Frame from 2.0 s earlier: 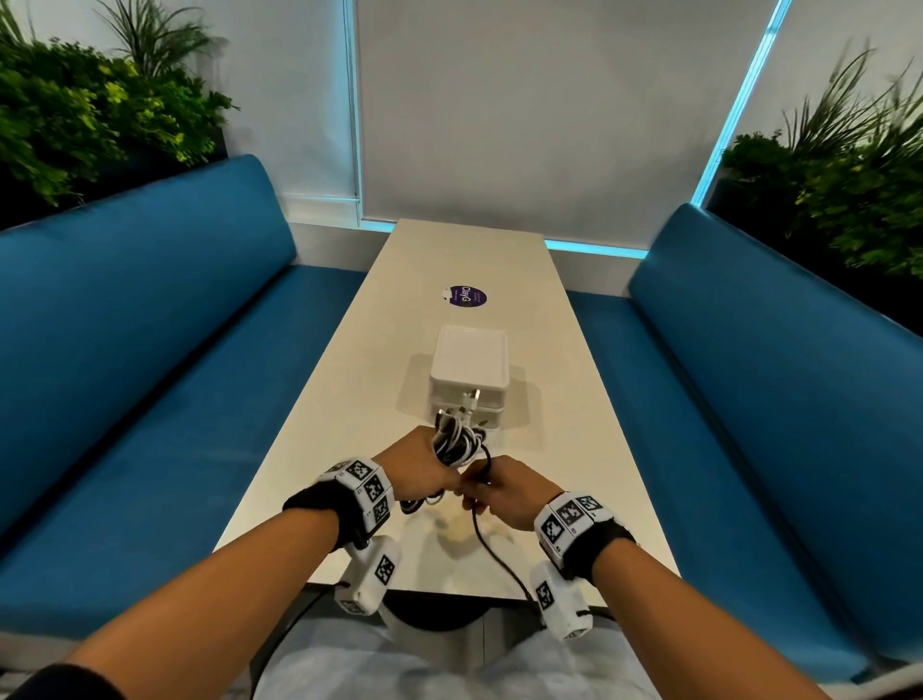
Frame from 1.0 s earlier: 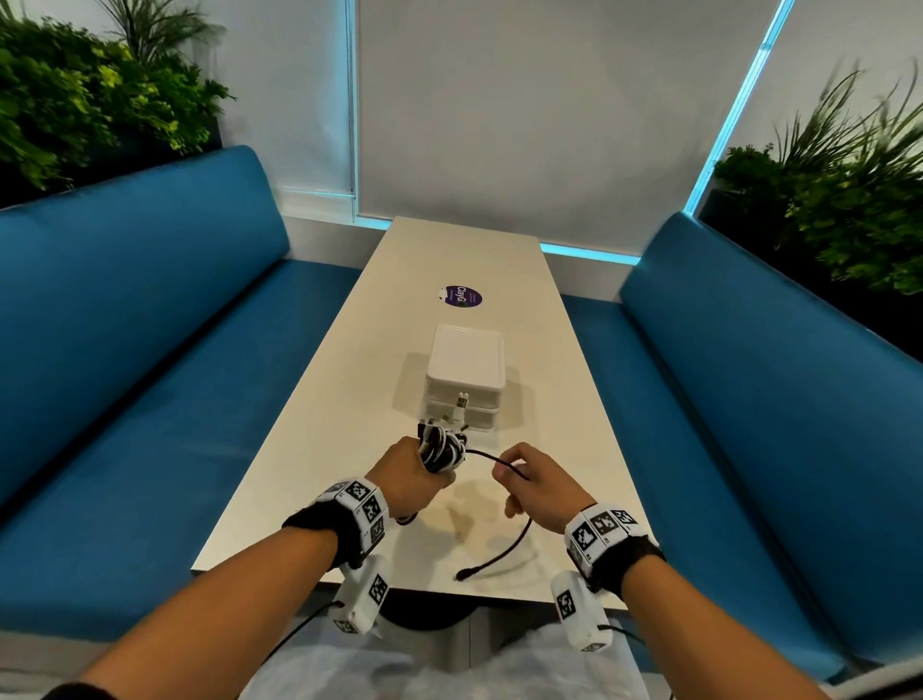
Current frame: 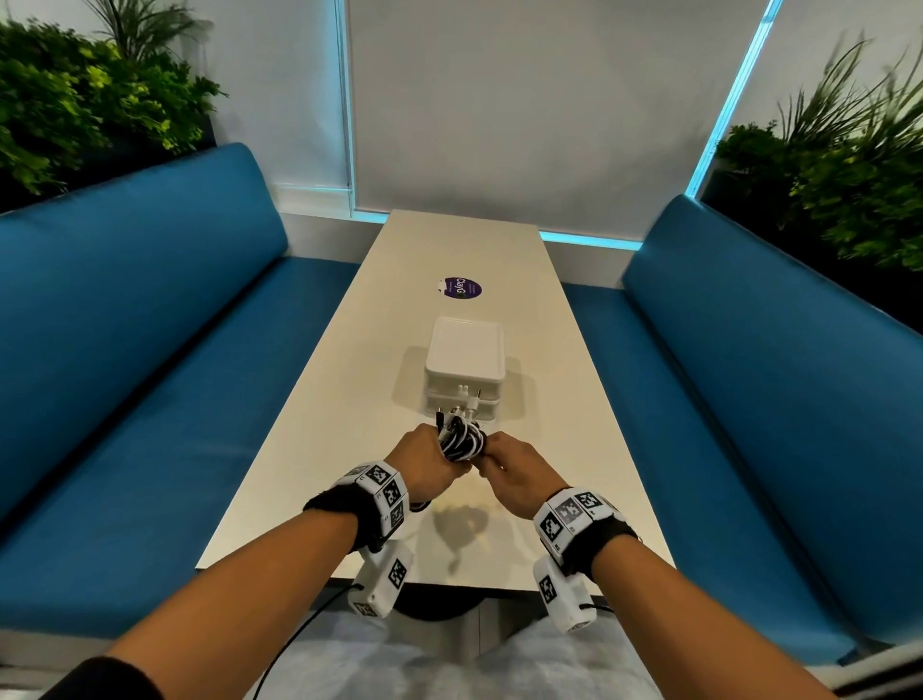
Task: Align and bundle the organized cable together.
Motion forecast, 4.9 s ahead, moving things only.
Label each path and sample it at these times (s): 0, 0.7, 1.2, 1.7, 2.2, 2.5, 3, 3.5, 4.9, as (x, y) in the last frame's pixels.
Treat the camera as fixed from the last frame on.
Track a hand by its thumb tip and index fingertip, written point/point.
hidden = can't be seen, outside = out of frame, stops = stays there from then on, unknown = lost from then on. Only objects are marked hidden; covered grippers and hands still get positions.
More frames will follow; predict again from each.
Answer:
black and white cable bundle: (457, 440) (446, 404) (450, 413) (467, 478) (459, 488) (461, 507) (463, 480) (458, 464) (462, 446)
left hand: (466, 464)/(456, 466) (463, 421)/(462, 431) (467, 429)/(461, 440) (462, 489)/(460, 476) (433, 481)/(444, 467) (442, 479)/(454, 466) (438, 475)/(454, 459) (445, 478)/(441, 476) (430, 432)/(447, 422)
right hand: (478, 454)/(473, 472) (466, 491)/(462, 498) (467, 495)/(465, 498) (479, 500)/(470, 490) (477, 486)/(462, 483) (439, 497)/(450, 468) (466, 510)/(469, 491) (465, 472)/(468, 457) (457, 474)/(456, 463)

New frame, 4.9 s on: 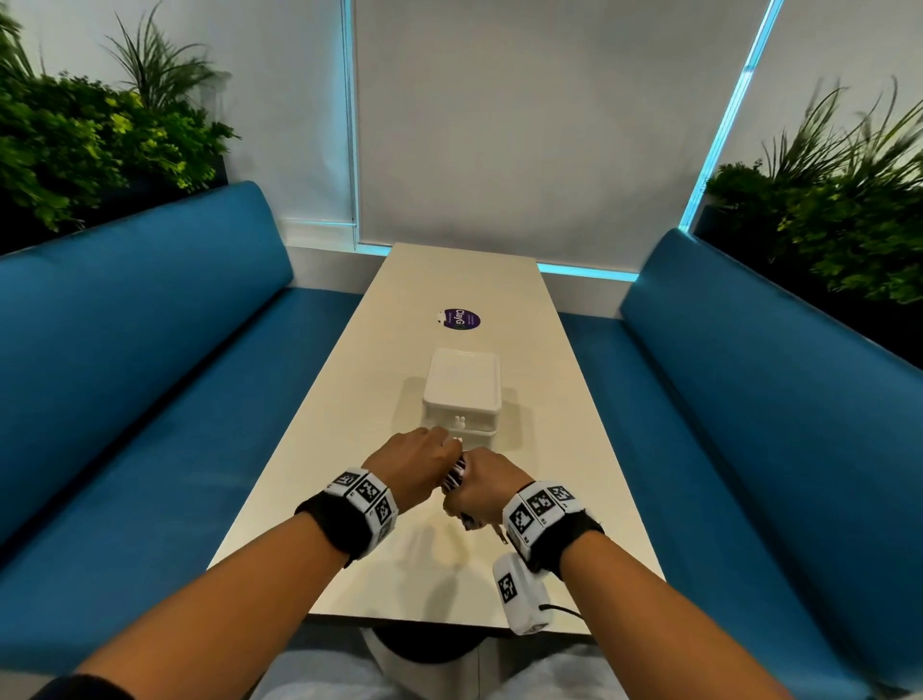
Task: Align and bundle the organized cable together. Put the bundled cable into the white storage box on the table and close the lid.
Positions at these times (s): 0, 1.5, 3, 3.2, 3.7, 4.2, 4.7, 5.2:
black and white cable bundle: (457, 478) (466, 461) (464, 410) (463, 414) (466, 448) (473, 504) (459, 496) (463, 502)
white storage box: (463, 394) (463, 394) (463, 394) (463, 394) (463, 394) (466, 437) (467, 432) (467, 428)
clear plastic drawer: hidden hidden (463, 447) (465, 463) (474, 528) stops
left hand: (425, 463)/(443, 453) (452, 468)/(460, 451) (435, 432)/(420, 440) (441, 468)/(427, 477) (440, 550)/(421, 551) (437, 454)/(457, 422) (451, 500)/(459, 434) (446, 498)/(458, 436)
right hand: (452, 506)/(451, 495) (477, 462)/(470, 457) (485, 426)/(479, 414) (483, 430)/(480, 419) (492, 452)/(488, 447) (501, 509)/(502, 496) (467, 512)/(471, 517) (477, 519)/(477, 515)

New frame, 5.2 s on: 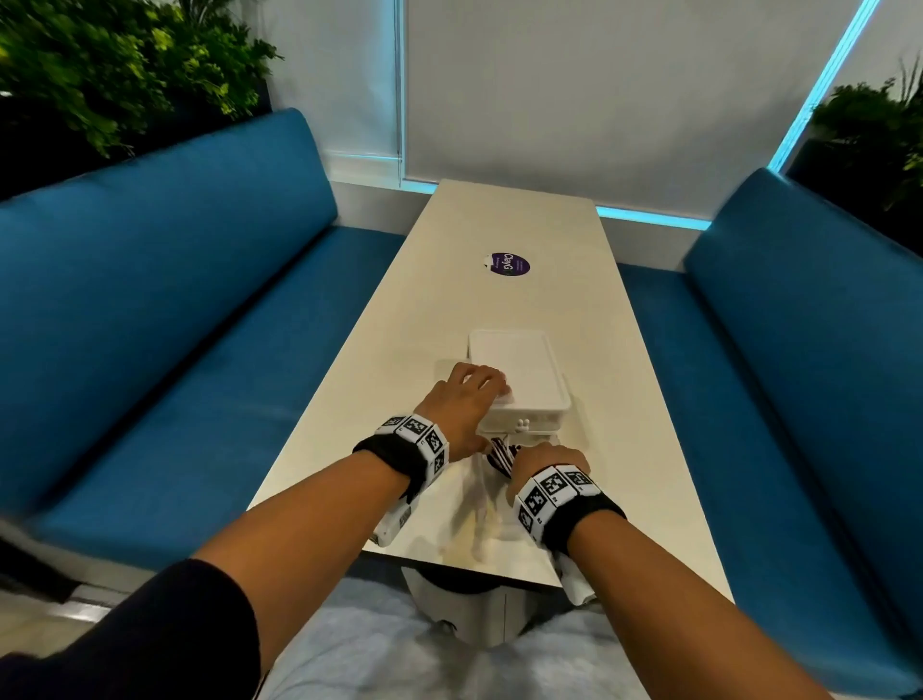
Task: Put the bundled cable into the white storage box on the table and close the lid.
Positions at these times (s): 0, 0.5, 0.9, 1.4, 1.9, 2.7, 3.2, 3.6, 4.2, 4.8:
black and white cable bundle: (503, 456) (500, 453) (506, 469) (517, 473) (509, 481) (510, 462) (520, 463) (516, 461) (514, 449) (515, 442)
clear plastic drawer: (512, 494) (512, 494) (512, 494) (512, 494) (512, 494) (512, 494) (512, 494) (517, 474) (515, 458) (516, 452)
left hand: (486, 450)/(502, 388) (481, 439)/(504, 390) (503, 449)/(504, 388) (515, 452)/(513, 377) (517, 443)/(515, 382) (487, 454)/(514, 377) (493, 462)/(515, 374) (498, 444)/(518, 374) (498, 439)/(518, 372) (511, 448)/(518, 372)
right hand: (517, 475)/(517, 470) (499, 476)/(524, 456) (511, 445)/(540, 451) (550, 449)/(545, 450) (516, 479)/(526, 465) (517, 498)/(523, 487) (540, 454)/(572, 449) (531, 451)/(564, 482) (519, 437)/(553, 447) (518, 437)/(548, 441)

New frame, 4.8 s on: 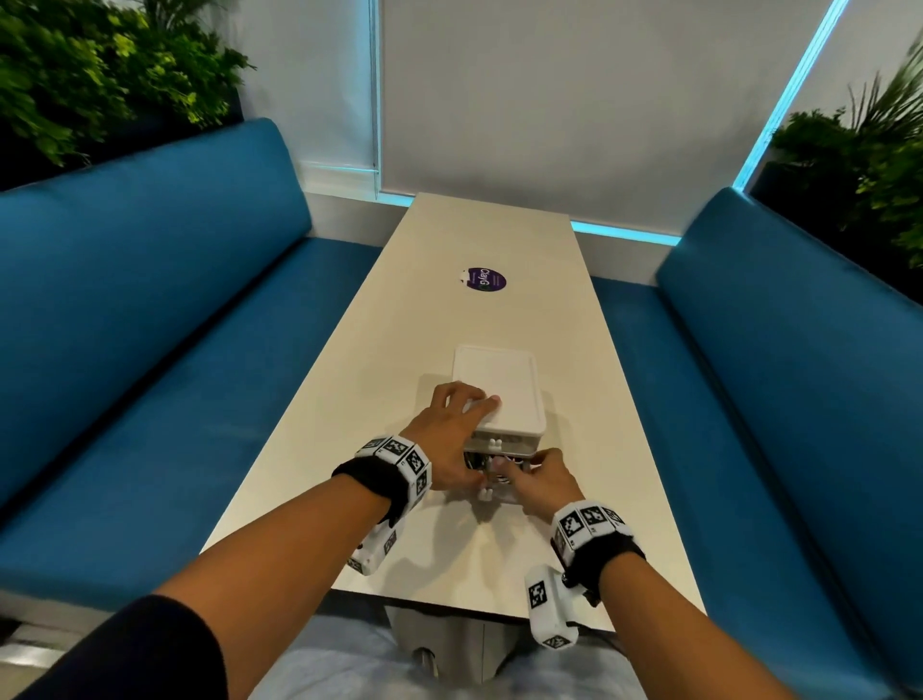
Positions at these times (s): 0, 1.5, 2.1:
left hand: (487, 474)/(494, 394) (449, 467)/(440, 448) (449, 464)/(447, 447)
right hand: (495, 461)/(526, 464) (518, 475)/(525, 453) (519, 477)/(522, 455)

